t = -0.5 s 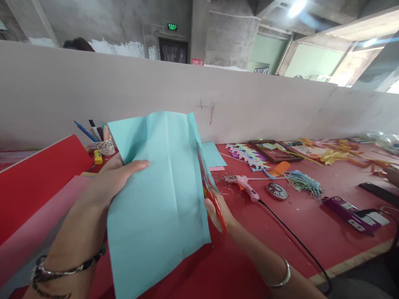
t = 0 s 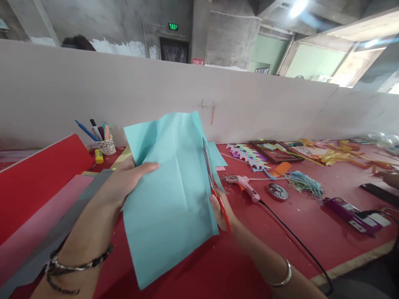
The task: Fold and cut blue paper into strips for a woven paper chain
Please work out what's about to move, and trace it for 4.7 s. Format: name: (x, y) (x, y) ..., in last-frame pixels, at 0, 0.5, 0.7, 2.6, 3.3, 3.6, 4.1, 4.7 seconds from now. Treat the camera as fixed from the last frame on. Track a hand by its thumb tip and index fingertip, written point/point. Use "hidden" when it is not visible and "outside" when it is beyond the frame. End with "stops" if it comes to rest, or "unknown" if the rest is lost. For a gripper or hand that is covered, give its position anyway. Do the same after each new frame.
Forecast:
large light blue paper sheet: (170, 195) (171, 198) (172, 197) (175, 198) (173, 198) (165, 197) (162, 193) (159, 192)
left hand: (162, 163)/(154, 157) (164, 164)/(155, 157) (165, 164)/(159, 157) (168, 163)/(164, 159) (165, 162)/(162, 159) (160, 161)/(155, 156) (153, 156)/(149, 150) (153, 158)/(148, 149)
right hand: (209, 193)/(211, 203) (211, 193)/(212, 202) (213, 192)/(215, 203) (211, 188)/(213, 202) (212, 188)/(210, 203) (211, 187)/(211, 203) (202, 199)/(208, 202) (199, 199)/(207, 202)

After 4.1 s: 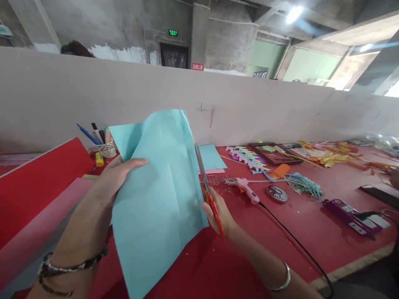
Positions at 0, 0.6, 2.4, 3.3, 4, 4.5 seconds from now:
large light blue paper sheet: (159, 195) (156, 195) (167, 203) (165, 198) (163, 197) (168, 199)
left hand: (150, 159)/(147, 153) (150, 161)/(146, 151) (165, 168)/(161, 165) (160, 164)/(157, 157) (158, 164)/(155, 156) (164, 165)/(161, 159)

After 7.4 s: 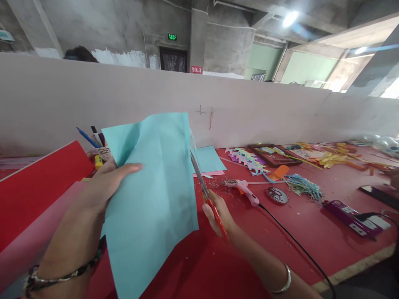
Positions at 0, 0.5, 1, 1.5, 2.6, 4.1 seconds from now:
large light blue paper sheet: (152, 195) (162, 202) (158, 195) (153, 190) (160, 191) (177, 211)
light blue paper strip: hidden hidden (205, 133) hidden (209, 136) (225, 148)
left hand: (144, 165)/(137, 156) (162, 171)/(160, 164) (155, 166)/(151, 159) (148, 163)/(141, 153) (156, 169)/(155, 162) (170, 178)/(161, 179)
right hand: (200, 202)/(209, 207) (208, 195)/(208, 205) unknown

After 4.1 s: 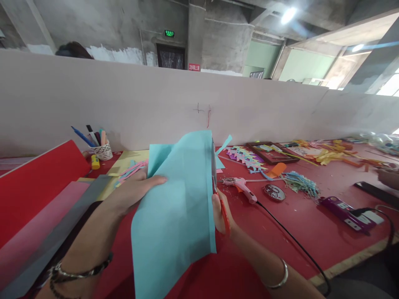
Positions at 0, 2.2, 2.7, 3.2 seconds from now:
large light blue paper sheet: (176, 209) (126, 199) (133, 195) (139, 191)
light blue paper strip: (223, 146) (177, 145) (185, 154) (199, 167)
left hand: (169, 177)/(160, 178) (117, 170)/(121, 165) unknown

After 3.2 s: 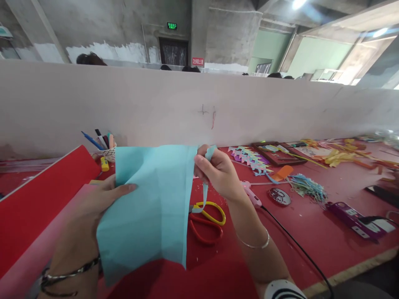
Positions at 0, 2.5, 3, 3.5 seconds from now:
large light blue paper sheet: (148, 208) (90, 195) stops
light blue paper strip: (205, 187) (220, 216) (217, 215) (212, 215)
right hand: (196, 154)/(203, 169) (258, 171)/(253, 192) (251, 173)/(251, 194) (242, 168)/(243, 194)

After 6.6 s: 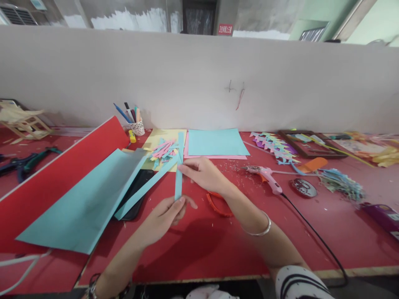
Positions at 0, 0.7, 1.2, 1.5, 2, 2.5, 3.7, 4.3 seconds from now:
light blue paper strip: (179, 179) (186, 178) (190, 181) (185, 184) (185, 180) (186, 183) (195, 172) (200, 166)
left hand: (190, 196)/(196, 210) (191, 198)/(196, 211) (193, 201)/(195, 217) (194, 196)/(199, 209) (195, 185)/(200, 198) (183, 159)/(179, 166) (171, 145)/(169, 139) (196, 195)/(194, 204)
right hand: (176, 167)/(186, 180) (183, 168)/(194, 181) (207, 154)/(210, 167) (191, 166)/(197, 173) (182, 168)/(187, 163) (182, 175)/(187, 168) (192, 166)/(196, 160) (206, 144)/(208, 137)

